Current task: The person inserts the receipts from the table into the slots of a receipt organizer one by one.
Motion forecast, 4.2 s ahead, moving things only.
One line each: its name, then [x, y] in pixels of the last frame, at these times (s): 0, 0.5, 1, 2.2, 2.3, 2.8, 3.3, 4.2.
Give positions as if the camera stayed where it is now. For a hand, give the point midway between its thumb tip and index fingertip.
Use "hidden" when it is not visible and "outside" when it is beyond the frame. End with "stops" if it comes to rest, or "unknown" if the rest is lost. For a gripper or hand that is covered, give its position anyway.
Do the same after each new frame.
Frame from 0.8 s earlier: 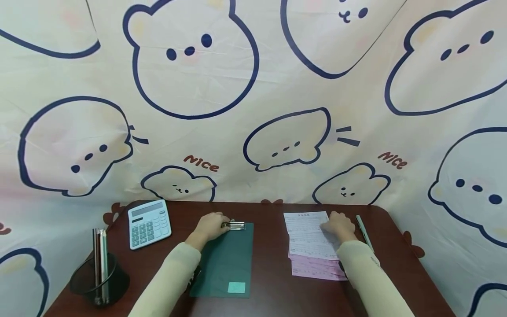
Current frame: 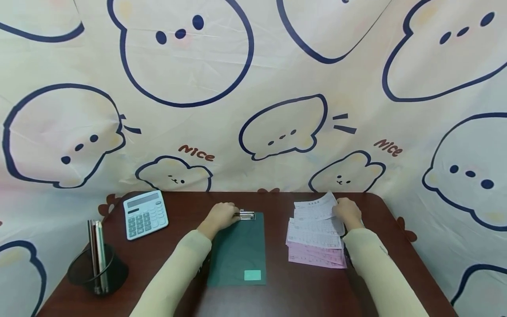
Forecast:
white receipt: [315, 208] [308, 196] [269, 232] [248, 227] [247, 226] [246, 231] [245, 225] [246, 222]
right hand: [332, 211] [321, 197] [285, 223] [265, 230] [264, 230] [260, 233] [259, 230] [260, 228]

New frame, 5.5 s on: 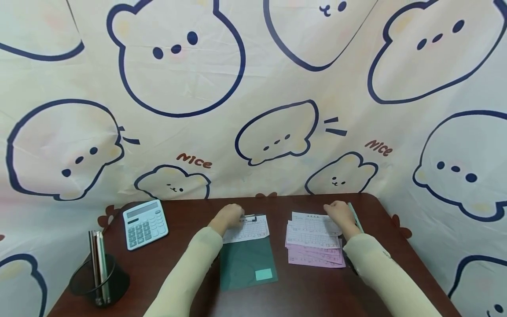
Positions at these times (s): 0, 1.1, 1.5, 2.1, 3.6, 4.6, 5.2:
white receipt: [314, 222] [312, 223] [314, 223] [314, 219] [260, 242] [260, 234] [246, 233]
right hand: [323, 209] [330, 223] [331, 226] [328, 209] [276, 232] [274, 226] [262, 228]

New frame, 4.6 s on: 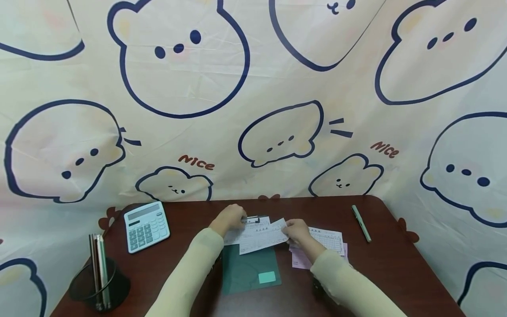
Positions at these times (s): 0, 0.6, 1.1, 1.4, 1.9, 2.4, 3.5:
white receipt: [263, 237] [249, 236] [249, 234] stops
right hand: [277, 229] [265, 231] [265, 236] [265, 237] [265, 232] [261, 233] [270, 230]

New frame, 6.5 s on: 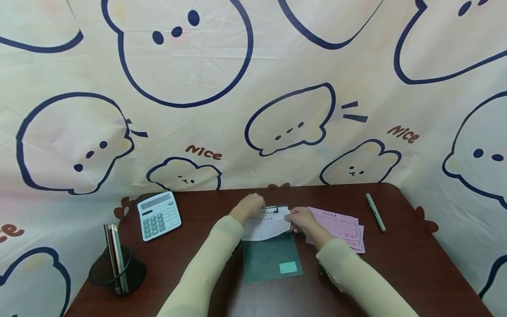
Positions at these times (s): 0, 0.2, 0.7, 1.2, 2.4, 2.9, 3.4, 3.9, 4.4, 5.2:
left hand: [261, 211] [258, 212] [258, 212] [256, 213] [257, 214] [258, 213] [224, 208] [256, 210] [257, 213] [255, 215]
right hand: [282, 217] [281, 217] [283, 221] [283, 224] [286, 221] [286, 219] [282, 222] [318, 211] [344, 220] [338, 205]

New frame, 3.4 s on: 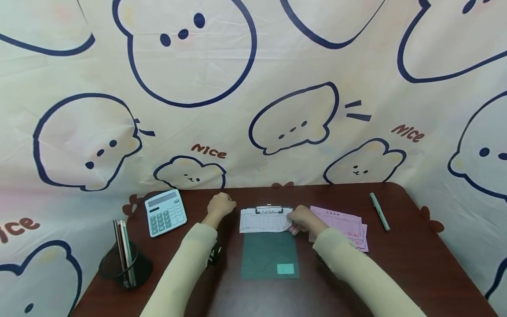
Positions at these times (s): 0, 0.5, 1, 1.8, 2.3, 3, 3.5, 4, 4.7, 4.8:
green clipboard: [269, 244] [270, 243] [270, 244] [271, 244] [271, 244] [274, 262] [273, 248] [274, 247] [277, 243] [277, 243]
pink receipt: [337, 222] [337, 222] [337, 221] [333, 215] [314, 199] [278, 234] [271, 227] [272, 224] [273, 219] [273, 220]
left hand: [228, 206] [260, 208] stops
right hand: [285, 220] [322, 210] [347, 219] [341, 204] [314, 191] [289, 215] [286, 217] [289, 222] stops

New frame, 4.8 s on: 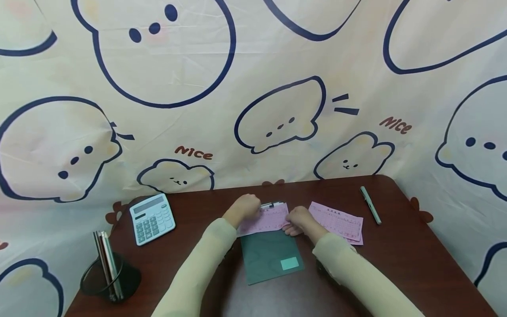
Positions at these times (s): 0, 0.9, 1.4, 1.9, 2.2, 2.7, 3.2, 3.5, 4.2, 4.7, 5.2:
pink receipt: [264, 220] [263, 218] [260, 220] [261, 219] [261, 223] [257, 229] [257, 229] [257, 229] [257, 229] [257, 229] hidden
pink receipt: [336, 221] [336, 221] [336, 221] [336, 221] [336, 221] [336, 221] [333, 228] [336, 226] [318, 221] [275, 229] [263, 227]
right hand: [282, 219] [283, 215] [282, 214] [281, 214] [283, 212] [320, 202] [349, 222] [352, 218] [331, 194] [293, 208] [280, 213]

